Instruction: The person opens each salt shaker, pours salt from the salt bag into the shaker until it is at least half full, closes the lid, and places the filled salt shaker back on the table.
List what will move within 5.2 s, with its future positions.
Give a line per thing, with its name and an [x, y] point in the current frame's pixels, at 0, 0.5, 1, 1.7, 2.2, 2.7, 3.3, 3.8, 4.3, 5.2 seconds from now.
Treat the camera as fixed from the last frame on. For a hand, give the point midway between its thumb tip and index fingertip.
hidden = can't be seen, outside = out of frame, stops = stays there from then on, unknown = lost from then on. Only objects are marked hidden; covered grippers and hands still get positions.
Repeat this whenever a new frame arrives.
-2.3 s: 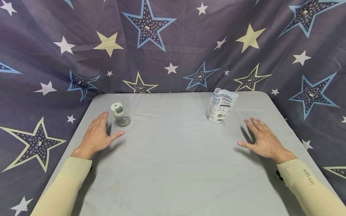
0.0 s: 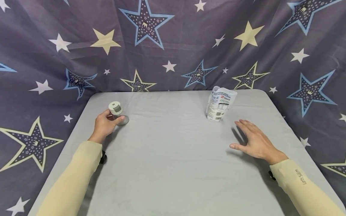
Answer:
clear glass salt shaker jar: [119, 117] [125, 120] [128, 123] [134, 125] [138, 127] [141, 129] [146, 132] [151, 134] [155, 135] [162, 138]
pale green salt shaker lid: [115, 107] [120, 111] [124, 114] [130, 116] [135, 118] [138, 120] [143, 123] [148, 125] [153, 127] [160, 129]
left hand: [117, 114] [122, 117] [125, 119] [130, 122] [135, 124] [138, 126] [143, 128] [148, 131] [153, 133] [160, 136]
right hand: [228, 133] [227, 133] [225, 136] [219, 140] [217, 139] [213, 139] unknown

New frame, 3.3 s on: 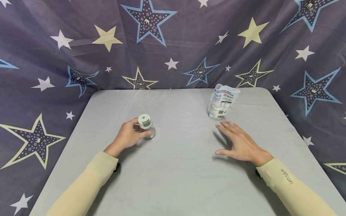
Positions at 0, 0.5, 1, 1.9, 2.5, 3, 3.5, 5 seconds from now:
clear glass salt shaker jar: [148, 130] [153, 131] [157, 133] [164, 136] [171, 137] [175, 138] [177, 139] [178, 140]
pale green salt shaker lid: [144, 121] [149, 123] [155, 124] [162, 127] [170, 128] [174, 129] [177, 130] [178, 130]
left hand: [145, 126] [150, 128] [155, 130] [162, 133] [169, 134] [172, 135] [175, 137] [175, 140]

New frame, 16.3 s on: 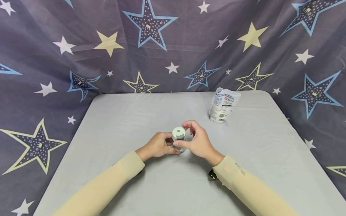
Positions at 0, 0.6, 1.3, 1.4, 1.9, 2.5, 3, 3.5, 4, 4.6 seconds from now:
pale green salt shaker lid: [178, 134] [179, 134] [178, 134] [179, 134] [179, 134] [178, 134] [183, 132] [191, 131] [199, 131] [204, 144]
right hand: [174, 135] [174, 135] [173, 133] [173, 134] [174, 136] [173, 134] [177, 132] [186, 132] [194, 132] [198, 145]

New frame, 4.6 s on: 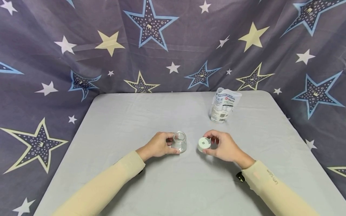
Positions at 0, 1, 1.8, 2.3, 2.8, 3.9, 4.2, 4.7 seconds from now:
pale green salt shaker lid: [204, 144] [204, 158] stops
left hand: [175, 145] [175, 144] [167, 134] [175, 117] [189, 108] [228, 93] [235, 93] [235, 93]
right hand: [199, 145] [198, 161] [202, 145] [211, 135] [220, 124] [227, 111] [224, 113] [218, 116]

